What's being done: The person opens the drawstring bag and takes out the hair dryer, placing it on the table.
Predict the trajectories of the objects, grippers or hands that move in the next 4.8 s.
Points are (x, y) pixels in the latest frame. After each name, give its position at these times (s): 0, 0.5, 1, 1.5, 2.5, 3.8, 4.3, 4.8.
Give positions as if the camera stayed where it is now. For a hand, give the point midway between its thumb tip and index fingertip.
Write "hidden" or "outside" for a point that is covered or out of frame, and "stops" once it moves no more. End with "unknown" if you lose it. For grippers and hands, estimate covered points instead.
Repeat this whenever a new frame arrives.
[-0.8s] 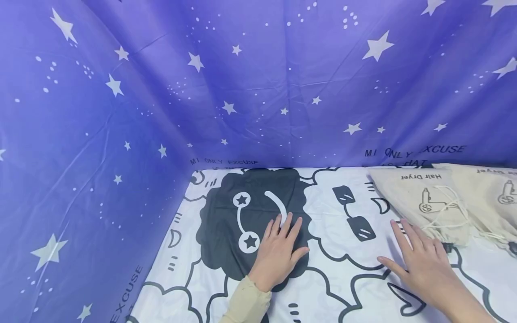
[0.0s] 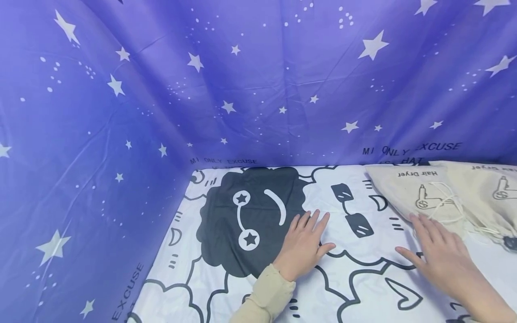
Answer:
left hand: (339, 229) (352, 225) (370, 226) (385, 230) (409, 228) (430, 242) (435, 241) (439, 236)
right hand: (412, 229) (421, 223) (433, 220) (443, 219) (461, 216) (452, 219) stops

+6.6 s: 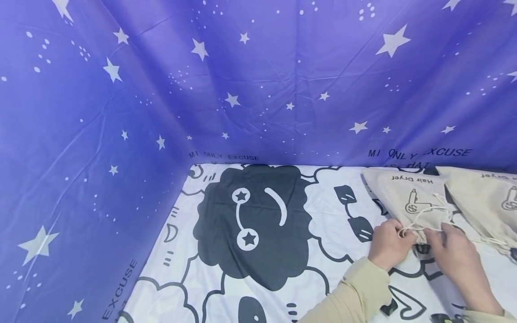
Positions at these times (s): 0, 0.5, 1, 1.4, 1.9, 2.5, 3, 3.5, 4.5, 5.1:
beige drawstring hair dryer bag: (413, 201) (406, 201) (399, 200) (392, 200) (388, 199) (380, 198) (374, 198) (367, 197) (351, 196) (345, 196)
black hair dryer with cord: hidden hidden (411, 247) (405, 247) (400, 247) (391, 246) (385, 244) (378, 244) (362, 241) (353, 241)
right hand: (448, 226) (441, 224) (433, 223) (425, 224) (420, 224) (410, 224) (403, 223) (396, 223) (378, 220) (369, 220)

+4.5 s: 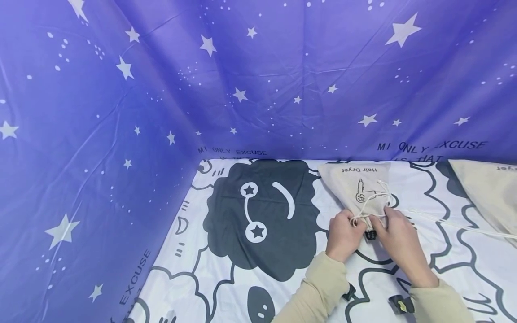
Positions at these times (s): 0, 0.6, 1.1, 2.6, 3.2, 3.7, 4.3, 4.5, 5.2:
beige drawstring hair dryer bag: (359, 190) (353, 190) (346, 189) (327, 188) (324, 190) (325, 191) (324, 187) stops
black hair dryer with cord: (370, 235) (361, 234) (353, 233) (332, 231) (329, 232) (330, 233) (331, 226) (330, 226) (328, 222)
left hand: (367, 226) (357, 225) (349, 225) (329, 221) (325, 222) (329, 229) (332, 221) (331, 219) (323, 215)
right hand: (387, 214) (378, 214) (369, 213) (348, 211) (343, 218) (344, 222) (345, 216) (345, 216) (348, 213)

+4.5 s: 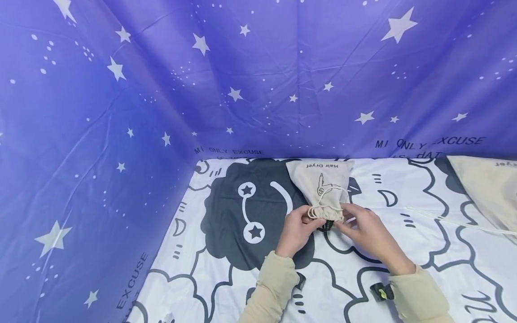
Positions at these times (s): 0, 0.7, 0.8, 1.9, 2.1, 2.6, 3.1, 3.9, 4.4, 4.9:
left hand: (329, 218) (321, 215) (319, 215) (320, 221) (318, 221) (318, 222) (316, 222) (313, 223) (306, 223) (306, 223)

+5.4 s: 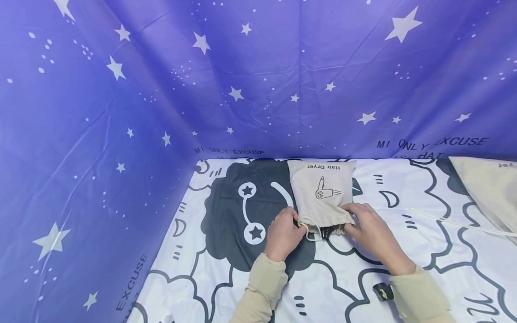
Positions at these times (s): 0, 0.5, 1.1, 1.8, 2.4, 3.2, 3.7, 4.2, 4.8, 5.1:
left hand: (306, 225) (300, 224) (295, 223) (295, 221) (294, 223) (291, 226) (290, 225) (289, 224) (288, 222) (280, 214)
right hand: (352, 216) (355, 218) (359, 219) (357, 220) (360, 222) (364, 226) (364, 227) (363, 227) (362, 229) (367, 226)

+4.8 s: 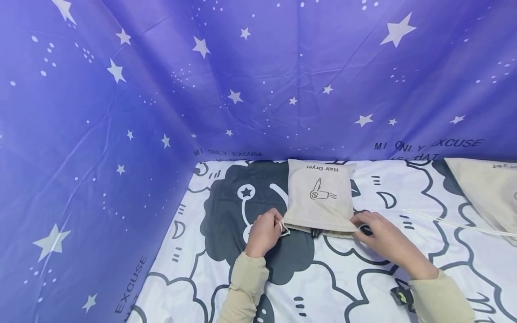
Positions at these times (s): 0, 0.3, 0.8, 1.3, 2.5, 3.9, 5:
black hair dryer with cord: (316, 232) (316, 232) (316, 232) (316, 232) (317, 231) (311, 231) (285, 220)
left hand: (287, 223) (279, 215) (272, 206) (295, 223) (324, 240) (319, 235) (297, 224)
right hand: (360, 229) (365, 226) (369, 220) (370, 202) (353, 188) (358, 194) (360, 212)

